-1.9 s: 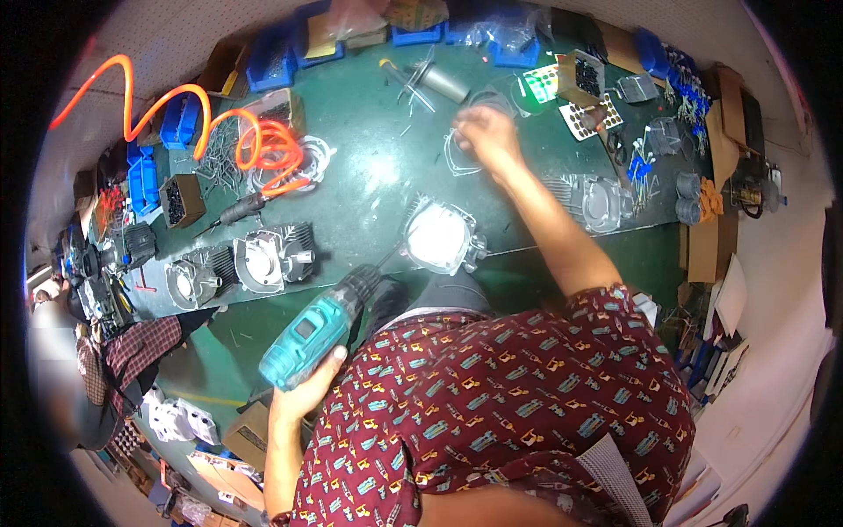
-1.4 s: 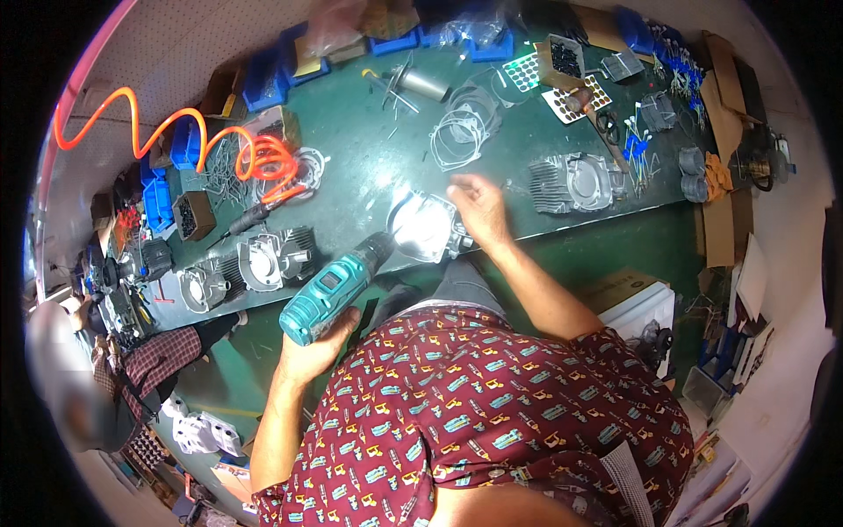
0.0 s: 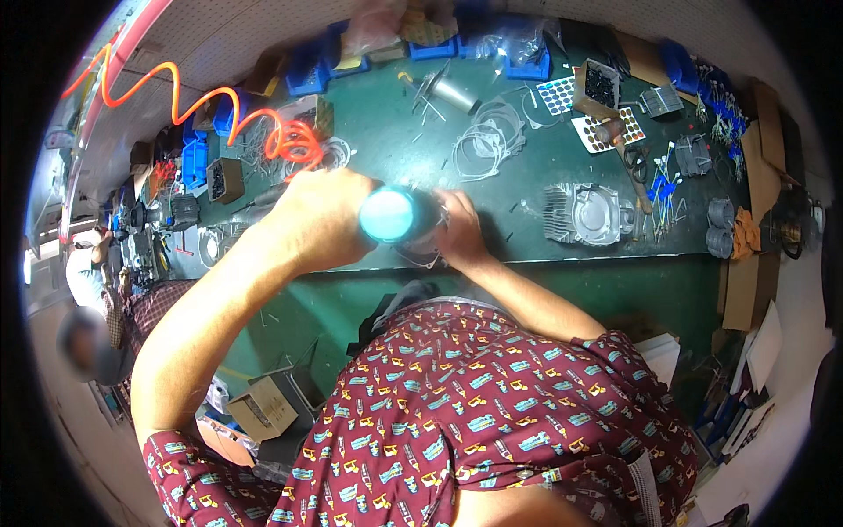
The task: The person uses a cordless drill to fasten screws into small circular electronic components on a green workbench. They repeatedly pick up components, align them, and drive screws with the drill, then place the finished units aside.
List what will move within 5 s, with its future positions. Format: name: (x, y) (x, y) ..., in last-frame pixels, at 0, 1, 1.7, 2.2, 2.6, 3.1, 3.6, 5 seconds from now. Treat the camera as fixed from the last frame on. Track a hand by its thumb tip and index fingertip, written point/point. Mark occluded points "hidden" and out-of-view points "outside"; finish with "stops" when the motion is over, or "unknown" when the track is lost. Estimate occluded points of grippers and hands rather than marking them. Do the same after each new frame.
teal cordless drill: (399, 217) (295, 300) (300, 346) (322, 351) (334, 335) (340, 313) (348, 310) (302, 335)
silver finned motor housing: (428, 244) (410, 238) (410, 238) (422, 238) (423, 237) (421, 238) (415, 246) (421, 233)
left hand: (360, 235)/(360, 214) (320, 326)/(310, 299) (324, 361)/(326, 343) (348, 369)/(330, 348) (361, 351)/(347, 338) (359, 334)/(342, 314) (357, 332)/(341, 315) (329, 352)/(311, 334)
right hand: (446, 220)/(436, 191) (447, 197)/(441, 186) (398, 203)/(383, 195) (426, 239)/(383, 216) (425, 238)/(387, 219) (422, 239)/(385, 220) (417, 248)/(380, 230) (401, 219)/(376, 193)

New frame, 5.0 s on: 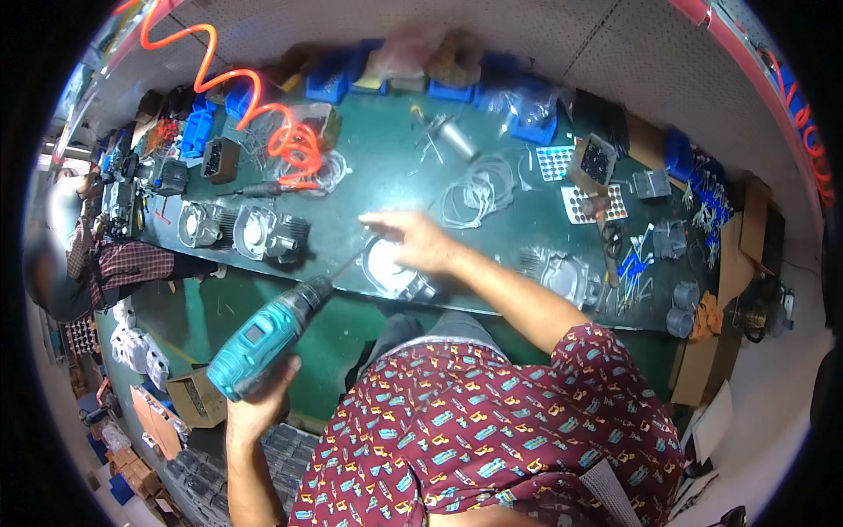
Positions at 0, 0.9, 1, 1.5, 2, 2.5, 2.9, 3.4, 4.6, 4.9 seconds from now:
teal cordless drill: (267, 337) (281, 324) (282, 320) (288, 317) (283, 348) (276, 355) (273, 325) (264, 338) (303, 329) (310, 315)
left hand: (291, 360)/(276, 339) (304, 342)/(295, 330) (306, 340)/(297, 327) (313, 335)/(306, 327) (306, 359)/(295, 348) (300, 364)/(293, 354) (297, 340)/(296, 327) (291, 359)/(287, 340) (304, 354)/(295, 330) (307, 339)/(298, 315)
right hand: (383, 248)/(366, 217) (472, 219)/(478, 223) (473, 216)/(479, 221) (491, 208)/(499, 217) (415, 141)/(414, 143) (389, 144)/(388, 130) (394, 198)/(387, 193) (406, 228)/(399, 224) (404, 271)/(367, 238) (398, 273)/(370, 242)

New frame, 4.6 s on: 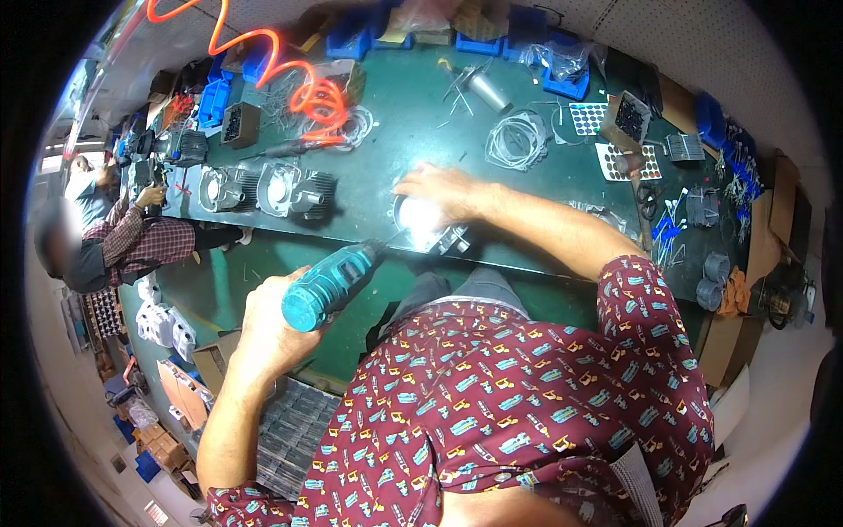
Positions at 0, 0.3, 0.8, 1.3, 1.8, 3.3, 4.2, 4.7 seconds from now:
teal cordless drill: (329, 283) (337, 268) (335, 265) (331, 270) (301, 268) (312, 324) (294, 297) (306, 302)
left hand: (330, 310)/(320, 285) (334, 293)/(324, 268) (340, 292)/(333, 274) (335, 294)/(330, 272) (322, 301)/(319, 269) (337, 331)/(326, 317) (318, 310)/(314, 295) (331, 321)/(327, 306)
right hand: (436, 225)/(397, 191) (429, 227)/(399, 195) (427, 226)/(394, 196) (423, 226)/(393, 199) (424, 236)/(391, 188) (443, 158)/(441, 153) (407, 148)/(405, 142) (445, 200)/(436, 196)

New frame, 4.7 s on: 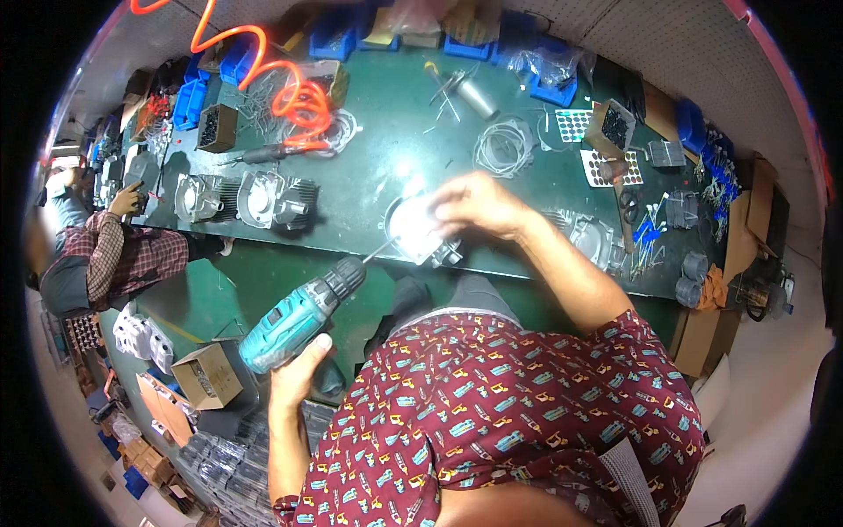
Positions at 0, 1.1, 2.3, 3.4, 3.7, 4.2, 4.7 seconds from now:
teal cordless drill: (298, 320) (318, 270) (319, 264) (219, 326) (190, 307) (230, 247) (273, 264)
left hand: (326, 339)/(319, 323) (337, 296)/(327, 275) (346, 296)/(335, 269) (230, 329)/(226, 331) (202, 317)/(202, 309) (241, 265)/(242, 242) (288, 296)/(292, 274)
right hand: (439, 211)/(428, 207) (425, 200)/(421, 176) (422, 200)/(422, 179) (262, 121)/(265, 122) (241, 132)/(244, 127) (376, 198)/(372, 192) (469, 252)/(458, 246)

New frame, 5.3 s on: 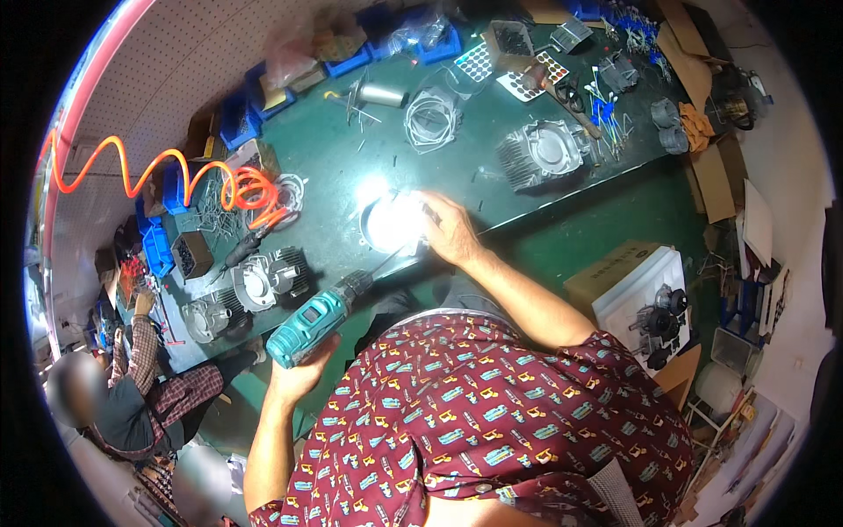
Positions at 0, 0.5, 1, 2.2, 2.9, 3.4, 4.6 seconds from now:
teal cordless drill: (315, 323) (362, 280) (362, 285) (328, 334) (248, 399) (185, 400) (192, 404)
silver finned motor housing: (396, 224) (397, 224) (395, 223) (401, 249) (339, 298) stops
left hand: (335, 343)/(328, 324) (351, 306)/(342, 280) (352, 313)/(343, 288) (359, 356)/(344, 333) (261, 415)/(248, 400) (194, 409)/(189, 396) (187, 409)/(193, 405)
right hand: (418, 214)/(416, 193) (417, 212)/(409, 199) (418, 217)/(408, 201) (431, 233)/(430, 213) (342, 264)/(338, 248) (219, 316)/(220, 308) (139, 291)/(140, 293)

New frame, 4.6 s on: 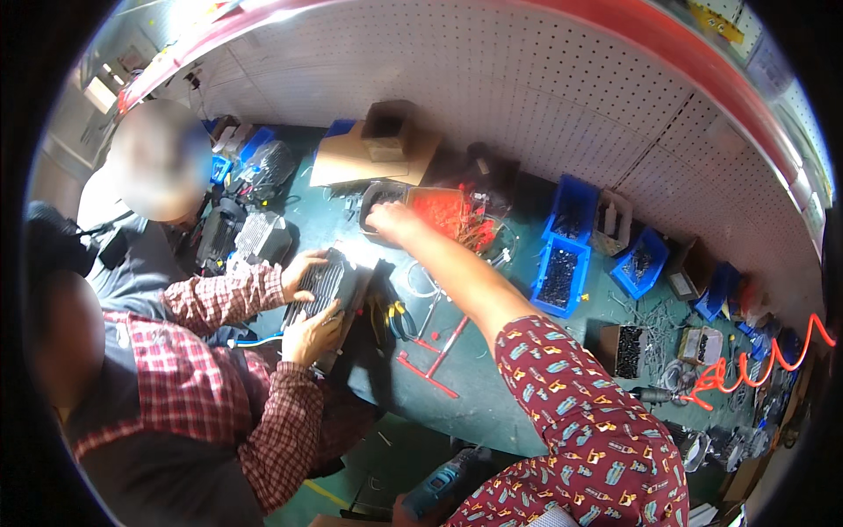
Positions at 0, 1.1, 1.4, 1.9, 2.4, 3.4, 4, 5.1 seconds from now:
teal cordless drill: (445, 484) (454, 428) (564, 461) (706, 488) (744, 443) (756, 422) (773, 412) (789, 401)
silver finned motor housing: (737, 447) (737, 447) (737, 447) (737, 447) (737, 447) (737, 447) (755, 400) (766, 403)
left hand: (439, 491)/(426, 477) (468, 389)/(465, 357) (583, 467)/(581, 444) (694, 501)/(706, 492) (738, 459)/(740, 449) (753, 433)/(753, 425) (769, 424)/(771, 415) (785, 414)/(787, 402)
right hand: (379, 226)/(374, 227) (581, 270)/(581, 285) (705, 429)/(702, 425) (708, 500)/(707, 498) (748, 468)/(748, 465) (772, 387)/(768, 386) (760, 395)/(759, 387) (770, 385)/(767, 382)

